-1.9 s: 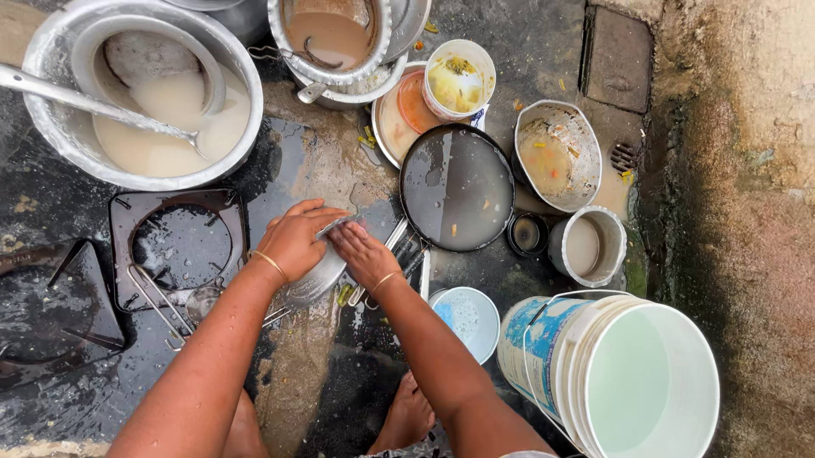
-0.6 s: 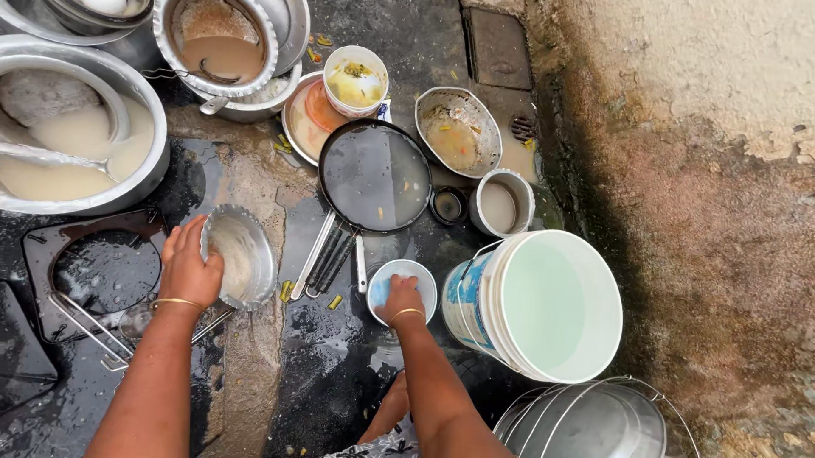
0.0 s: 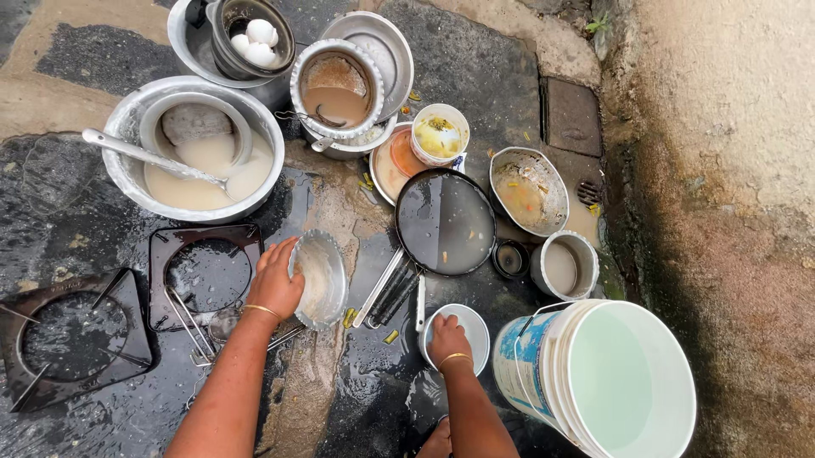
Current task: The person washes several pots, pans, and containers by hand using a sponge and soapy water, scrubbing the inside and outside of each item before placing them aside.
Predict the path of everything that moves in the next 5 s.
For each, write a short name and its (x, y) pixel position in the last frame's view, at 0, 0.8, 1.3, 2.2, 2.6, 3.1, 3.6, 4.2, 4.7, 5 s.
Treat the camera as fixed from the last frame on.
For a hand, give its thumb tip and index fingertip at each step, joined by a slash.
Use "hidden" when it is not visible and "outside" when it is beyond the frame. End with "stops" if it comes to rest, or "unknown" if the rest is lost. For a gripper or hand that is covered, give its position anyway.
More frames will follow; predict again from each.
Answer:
small aluminium pot with fluted rim: (317, 280) (323, 282) (334, 314) (329, 317) (332, 319) (333, 317) (340, 307) (337, 318) stops
pink scrubbing sponge: hidden hidden (358, 288) (321, 299) (316, 317) (310, 339) (312, 334) hidden hidden hidden
left hand: (295, 275)/(294, 239) (302, 278)/(304, 241) (319, 295)/(323, 264) (318, 287)/(318, 270) (324, 289)/(325, 272) (328, 284)/(333, 266) (331, 285)/(338, 267) (338, 282)/(346, 270) stops
right hand: (433, 339)/(438, 317) (440, 328)/(463, 339) (359, 296)/(351, 283) (322, 298)/(325, 296) (312, 304)/(316, 302) (316, 314)/(325, 312) (317, 315)/(324, 296) (308, 317)/(304, 308) (315, 337)/(299, 317) (322, 343)/(311, 331)

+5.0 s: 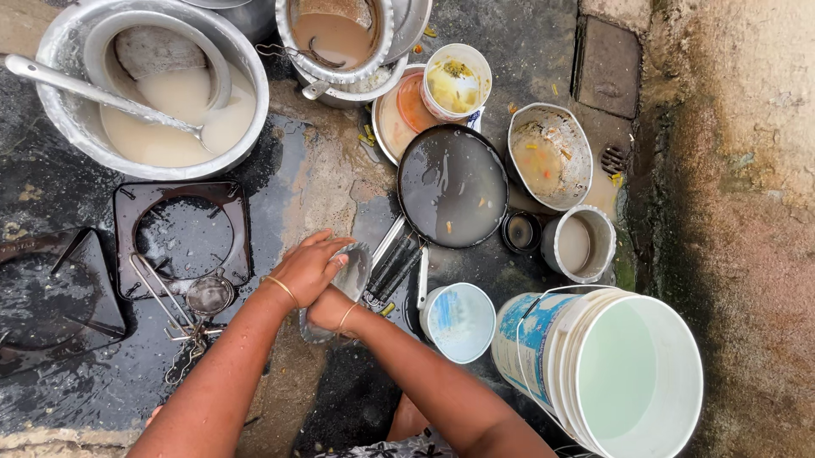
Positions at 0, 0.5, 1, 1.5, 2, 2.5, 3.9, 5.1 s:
small aluminium pot with fluted rim: (337, 290) (333, 268) (327, 291) (326, 291) (324, 292) (332, 291) (342, 310) (397, 343)
left hand: (342, 257)/(348, 239) (324, 255)/(336, 217) (337, 273)/(359, 242) (339, 279)/(363, 248) (354, 258)/(358, 241) (358, 259)/(363, 241) (374, 296)/(338, 291) (335, 304)/(358, 302)
right hand: (316, 311)/(305, 297) (285, 306)/(283, 287) (343, 285)/(341, 277) (339, 286)/(341, 282) (350, 290)/(338, 277) (355, 293)/(339, 273) (436, 297)/(443, 287) outside/(464, 438)

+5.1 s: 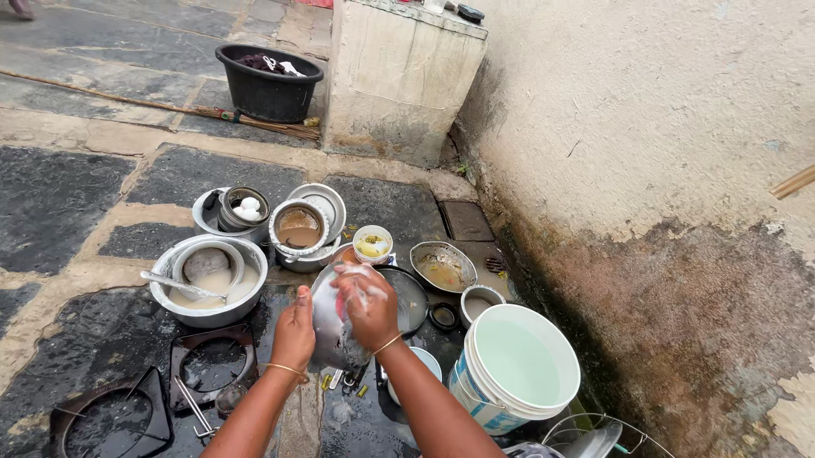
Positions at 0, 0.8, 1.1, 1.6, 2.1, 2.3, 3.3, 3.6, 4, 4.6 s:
small aluminium pot with fluted rim: (335, 318) (301, 335) (307, 330) (304, 306) (274, 260) (283, 277) (300, 303) (315, 311) (311, 298) (213, 350)
pink scrubbing sponge: (343, 303) (331, 290) (327, 286) (289, 311) (349, 292) (329, 316) (362, 276) (365, 275) (374, 292) (390, 347)
left hand: (298, 287)/(314, 310) (280, 295)/(288, 301) (294, 303)/(288, 326) (272, 285)/(291, 301) (251, 278)/(259, 282) (224, 299)/(241, 286) (258, 304)/(279, 300) (264, 292)/(294, 299) (251, 292)/(269, 291) (264, 359)/(248, 352)
right hand: (347, 283)/(339, 281) (289, 334)/(300, 299) (305, 311)/(327, 283) (293, 329)/(301, 305) (364, 276)/(338, 280) (328, 300)/(318, 294) (358, 273)/(344, 280) (360, 279)/(349, 284) (356, 289)/(343, 293) (386, 336)/(382, 342)

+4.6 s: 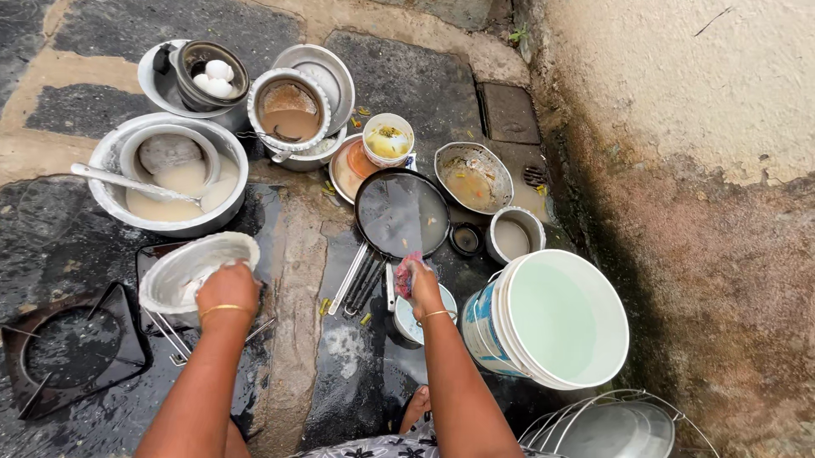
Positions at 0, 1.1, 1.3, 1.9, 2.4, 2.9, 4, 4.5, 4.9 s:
pink scrubbing sponge: (407, 274) (423, 300) (421, 301) (423, 308) (423, 306) (427, 265) (392, 222) (386, 205) (326, 266)
steel serving spoon: (390, 280) (390, 280) (390, 280) (391, 270) (366, 257) (371, 243) (366, 204) (341, 231) (277, 241)
left hand: (259, 283)/(240, 272) (352, 297)/(342, 287) (347, 281)/(343, 285) (403, 304)/(398, 282) (359, 278)/(360, 262) (320, 277)/(321, 284) (356, 217)/(361, 236) (370, 223)/(371, 208) (223, 190)/(244, 174)
right hand: (404, 261)/(399, 267) (407, 320)/(417, 296) (406, 321)/(415, 295) (411, 308)/(421, 304) (404, 322)/(412, 301) (438, 258)/(433, 245) (427, 191)/(400, 174) (374, 191)/(362, 185) (315, 278)/(312, 263)

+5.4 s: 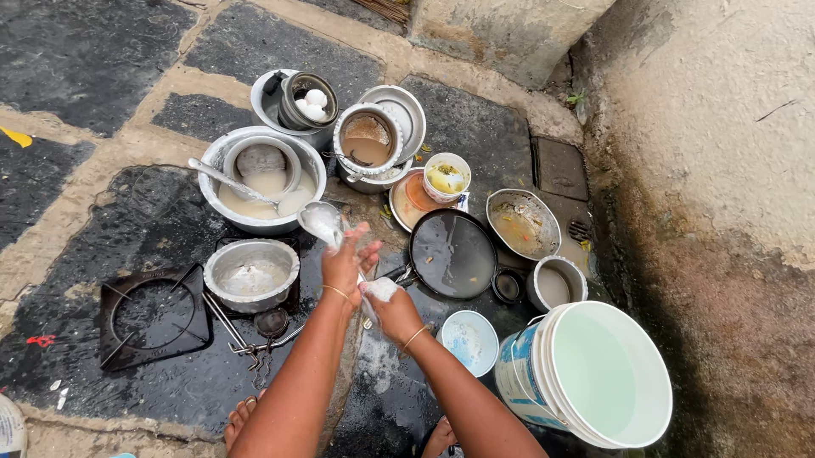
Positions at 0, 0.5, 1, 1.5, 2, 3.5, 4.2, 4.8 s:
pink scrubbing sponge: (377, 290) (448, 306) (464, 335) (447, 338) (446, 300) (424, 267) (469, 242) (458, 257)
steel serving spoon: (341, 252) (265, 265) (273, 261) stops
long steel spatula: (384, 300) (384, 300) (384, 289) (385, 276) (380, 272) (369, 308) (391, 274) (405, 293)
left hand: (357, 231)/(350, 231) (302, 269)/(309, 269) (377, 320)/(374, 320) (385, 287)/(375, 280) (346, 287)/(343, 284) (391, 249)/(406, 271) (407, 263)/(410, 263) (421, 293)/(421, 287)
right hand: (363, 290)/(362, 293) (437, 310)/(439, 322) (430, 343)/(457, 350) (422, 355)/(434, 353) (454, 291)/(455, 289) (417, 269)/(421, 260) (455, 236)/(461, 220) (452, 251)/(451, 245)

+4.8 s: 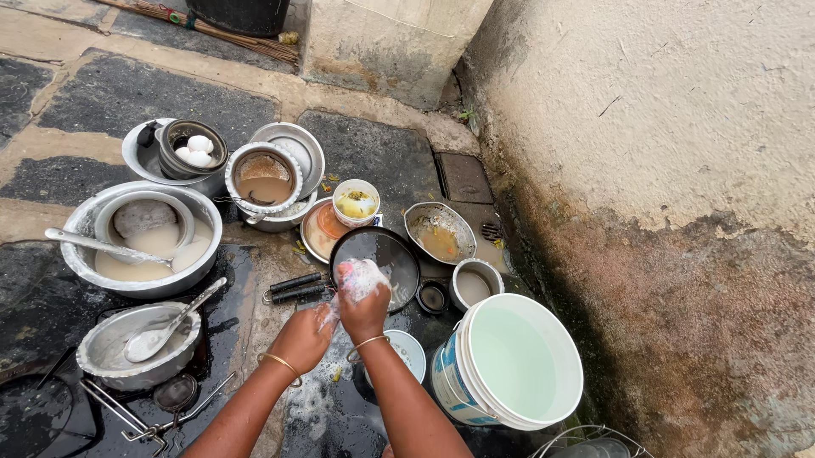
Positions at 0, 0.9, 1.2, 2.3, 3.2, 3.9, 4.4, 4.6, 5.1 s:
pink scrubbing sponge: (357, 276) (336, 279) (334, 278) (318, 292) (366, 273) (312, 301) (334, 317) (342, 332) (419, 316)
long steel spatula: (321, 324) (307, 316) (299, 329) (285, 348) (329, 299) (299, 310) (251, 300) (225, 301) (246, 351)
left hand: (332, 320)/(333, 315) (322, 297)/(317, 284) (318, 298)/(323, 304) (299, 286)/(310, 313) (334, 299)/(334, 314) (235, 272)/(255, 267) (190, 266)/(216, 269) (192, 271)/(212, 266) (251, 372)/(231, 365)
right hand: (348, 271)/(349, 266) (338, 283)/(332, 267) (333, 282)/(328, 268) (322, 303)/(316, 286) (376, 253)/(366, 257) (302, 305)/(308, 296) (323, 319)/(333, 313) (328, 340)/(329, 335) (408, 316)/(413, 310)

